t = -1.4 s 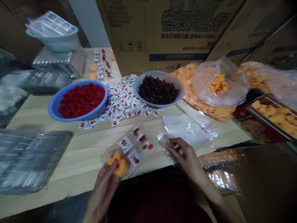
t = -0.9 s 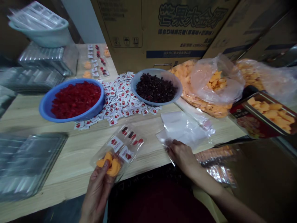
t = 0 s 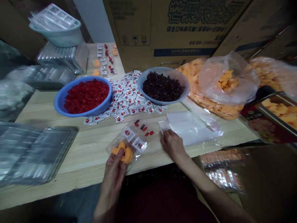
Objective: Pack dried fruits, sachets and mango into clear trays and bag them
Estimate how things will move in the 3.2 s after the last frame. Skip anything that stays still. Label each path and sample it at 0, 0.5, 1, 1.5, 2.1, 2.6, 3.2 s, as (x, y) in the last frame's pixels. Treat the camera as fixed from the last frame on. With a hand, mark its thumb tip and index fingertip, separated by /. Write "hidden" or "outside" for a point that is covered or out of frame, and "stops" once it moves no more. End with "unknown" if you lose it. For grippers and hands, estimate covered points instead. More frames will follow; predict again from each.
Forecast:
clear tray prefilled with snacks: (131, 141) (127, 143) (133, 143) (152, 149) (154, 155) (158, 153) (166, 146)
clear plastic bag: (179, 131) (178, 132) (179, 134) (180, 136) (173, 143) (169, 146) (171, 143)
left hand: (123, 150)/(123, 147) (118, 153)/(117, 151) (126, 151)/(125, 146) (143, 155)/(142, 149) (147, 159)/(145, 154) (151, 155)/(150, 151) (150, 157)/(150, 148)
right hand: (165, 137)/(165, 137) (169, 138)/(168, 139) (168, 137)/(171, 141) (179, 138)/(179, 139) (172, 139)/(172, 142) (172, 148)/(169, 148) (164, 159)/(164, 165)

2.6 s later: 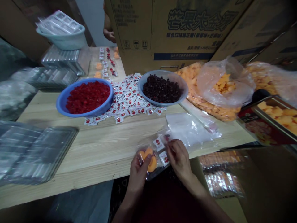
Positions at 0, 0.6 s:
clear tray prefilled with snacks: (157, 154) (165, 146)
right hand: (171, 148)/(168, 148) (162, 159)/(162, 165)

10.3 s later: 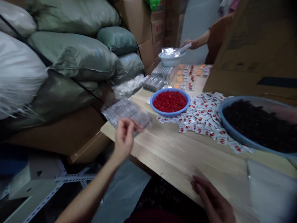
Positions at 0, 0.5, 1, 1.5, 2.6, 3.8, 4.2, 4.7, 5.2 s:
clear compartment tray: (135, 120) (193, 162) (197, 160) stops
left hand: (133, 125)/(133, 125) (170, 160)/(165, 166) (175, 110)/(176, 112) (180, 107)/(178, 107) (221, 164)/(220, 166) (173, 102)/(172, 99) (223, 175)/(225, 179) (176, 107)/(176, 105) (178, 106)/(180, 105)
right hand: (201, 188)/(197, 178) (219, 180)/(225, 169) (278, 198)/(269, 189) (255, 132)/(248, 128) (248, 170)/(239, 164) (219, 175)/(217, 177) (244, 180)/(236, 174) (233, 185)/(226, 180) (234, 187)/(228, 183)

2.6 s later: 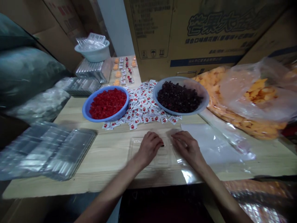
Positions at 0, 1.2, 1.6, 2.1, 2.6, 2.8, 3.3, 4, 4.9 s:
white and red sachet: hidden hidden hidden hidden hidden hidden hidden (153, 125) (151, 144)
white and red sachet: hidden hidden hidden hidden hidden hidden hidden (174, 119) (150, 158)
left hand: (164, 144)/(165, 145) (109, 104)/(107, 101) (166, 154)/(168, 154) (115, 108)/(115, 105) (118, 106)/(119, 104) (117, 106)/(118, 106) (169, 162)/(171, 162) (155, 127)/(157, 128) (150, 141)/(148, 139)
right hand: (177, 139)/(172, 137) (165, 154)/(164, 157) (177, 148)/(173, 147) (171, 159)/(167, 158) (174, 158)/(170, 158) (174, 158)/(170, 158) (173, 161)/(169, 159) (175, 124)/(173, 120) (153, 163)/(149, 161)

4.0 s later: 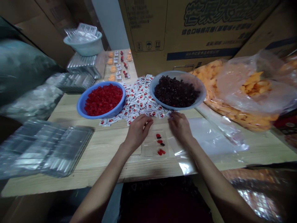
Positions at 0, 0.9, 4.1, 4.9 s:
white and red sachet: (149, 121) (149, 139) (147, 136) (147, 136)
white and red sachet: (171, 115) (149, 152) (147, 149) (147, 149)
orange mango slices: hidden hidden (265, 86) (152, 150)
left hand: (152, 123)/(153, 124) (147, 137)/(145, 136) (150, 145)/(149, 139) (145, 144)/(144, 144)
right hand: (172, 120)/(170, 116) (151, 158)/(146, 157) (268, 85)/(269, 84) (150, 150)/(147, 144)

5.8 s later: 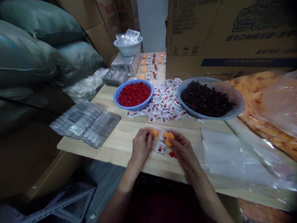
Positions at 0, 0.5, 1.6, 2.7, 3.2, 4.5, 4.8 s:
orange mango slice: (154, 133) (155, 150) stops
orange mango slices: (169, 138) (156, 137) hidden (154, 160) stops
left hand: (152, 134)/(153, 136) (152, 135)/(151, 132) (155, 136)/(157, 124) (109, 130)/(107, 133) (106, 133)/(103, 136) (108, 130)/(106, 133) (108, 130)/(106, 133)
right hand: (170, 139)/(171, 133) (155, 139)/(152, 134) (176, 133)/(163, 130) (173, 171)/(169, 150) (175, 170)/(173, 151) (173, 172)/(170, 152) (173, 173)/(170, 153)

